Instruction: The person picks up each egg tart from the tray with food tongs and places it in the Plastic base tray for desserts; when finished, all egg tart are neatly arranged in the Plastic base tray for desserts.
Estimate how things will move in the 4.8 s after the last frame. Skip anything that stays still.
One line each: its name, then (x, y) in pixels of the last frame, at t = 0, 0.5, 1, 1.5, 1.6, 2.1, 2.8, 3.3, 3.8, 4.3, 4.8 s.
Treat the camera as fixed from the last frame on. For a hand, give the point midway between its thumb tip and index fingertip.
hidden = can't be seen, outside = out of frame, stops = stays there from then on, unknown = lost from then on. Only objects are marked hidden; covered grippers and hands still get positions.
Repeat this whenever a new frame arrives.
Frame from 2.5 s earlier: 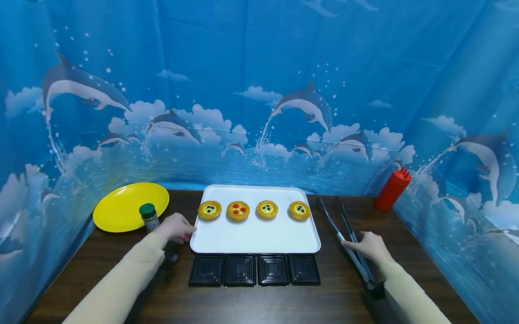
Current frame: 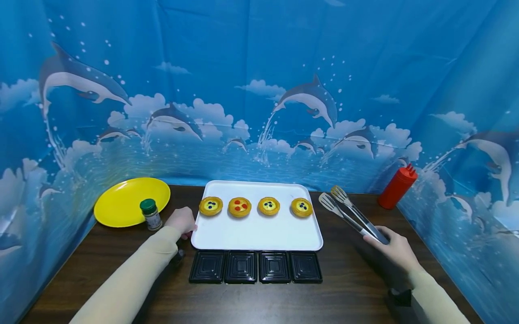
metal food tongs: (356, 219) (350, 223) (340, 223) (337, 222) (336, 222) (329, 219) (332, 219) (340, 229) (345, 246) (352, 273) (350, 274)
egg tart with blueberries: (302, 208) (302, 208) (302, 208) (302, 208) (302, 208) (300, 207) (302, 206) (306, 216) (305, 233) (308, 259) (306, 262)
right hand: (365, 233) (358, 235) (350, 235) (347, 233) (345, 232) (338, 229) (342, 230) (351, 239) (356, 255) (362, 280) (361, 282)

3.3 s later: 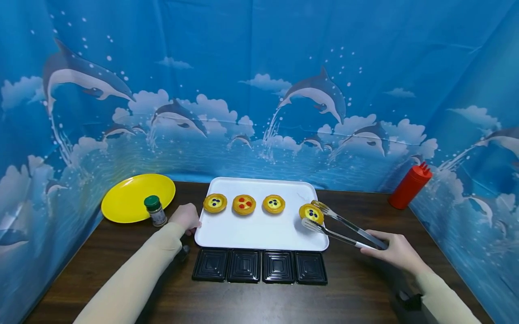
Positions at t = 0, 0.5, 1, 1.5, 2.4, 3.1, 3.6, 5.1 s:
metal food tongs: (346, 230) (351, 249) (358, 276) (355, 278) (357, 277) (354, 255) (338, 236) (308, 213)
egg tart with blueberries: (311, 215) (310, 233) (313, 260) (311, 263) stops
right hand: (358, 241) (363, 258) (369, 283) (368, 286) (370, 285) (364, 263) (348, 244) (320, 221)

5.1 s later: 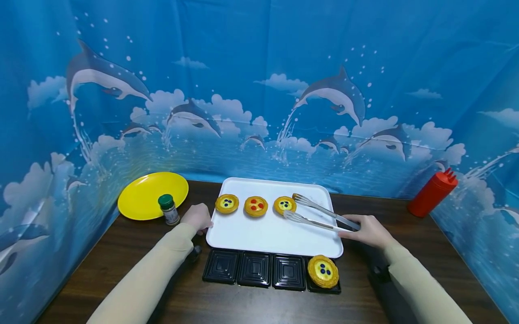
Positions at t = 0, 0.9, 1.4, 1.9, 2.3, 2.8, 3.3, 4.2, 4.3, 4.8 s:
metal food tongs: (322, 218) (322, 218) (328, 223) (334, 236) (339, 251) (344, 269) (343, 273) stops
egg tart with blueberries: (285, 206) (287, 206) (292, 207) (289, 219) (290, 233) (293, 251) (292, 257) (290, 261) (289, 263) (289, 266)
right hand: (334, 226) (334, 227) (343, 232) (347, 244) (352, 258) (357, 276) (356, 280) stops

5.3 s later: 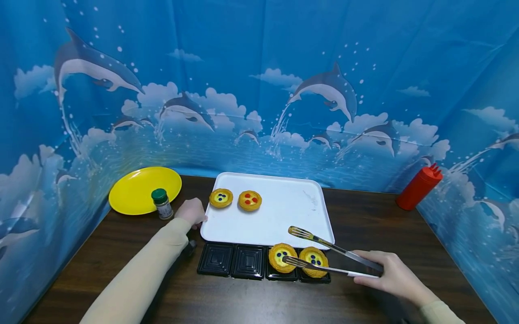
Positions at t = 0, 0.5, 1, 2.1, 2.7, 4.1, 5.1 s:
metal food tongs: (334, 258) (327, 242) (318, 221) (292, 209) (282, 206) (288, 206) (297, 241)
egg tart with red berries: (250, 201) (250, 201) (250, 201) (250, 201) (250, 201) (257, 197) (257, 231)
right hand: (347, 266) (340, 249) (330, 228) (305, 215) (294, 211) (302, 214) (311, 248)

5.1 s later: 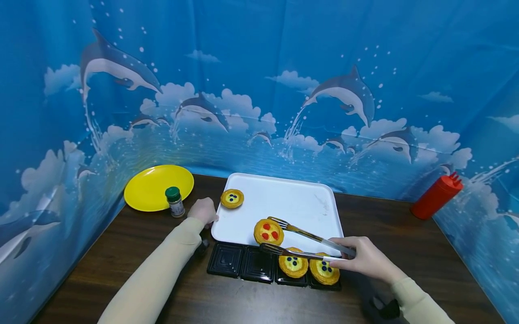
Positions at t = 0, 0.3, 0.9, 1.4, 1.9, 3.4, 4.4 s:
metal food tongs: (309, 246) (309, 251) (304, 261) (302, 264) (299, 264) (308, 239) (294, 209)
egg tart with red berries: (268, 233) (268, 238) (262, 250) (261, 256) stops
right hand: (323, 253) (322, 258) (317, 267) (317, 269) (315, 269) (322, 247) (305, 214)

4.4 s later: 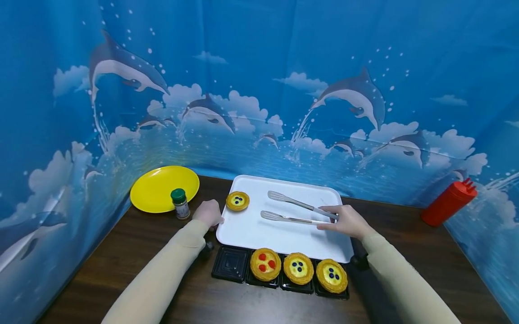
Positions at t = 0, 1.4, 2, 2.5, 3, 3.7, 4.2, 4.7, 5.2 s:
metal food tongs: (301, 212) (269, 205) (268, 204) (276, 206) (282, 219) (281, 245) (275, 257) stops
egg tart with blueberries: (238, 202) (237, 201) (239, 198) (243, 198) (244, 210) (240, 238) (234, 252) (232, 259) (233, 259)
right hand: (312, 218) (281, 209) (280, 209) (288, 213) (295, 227) (295, 251) (290, 261) stops

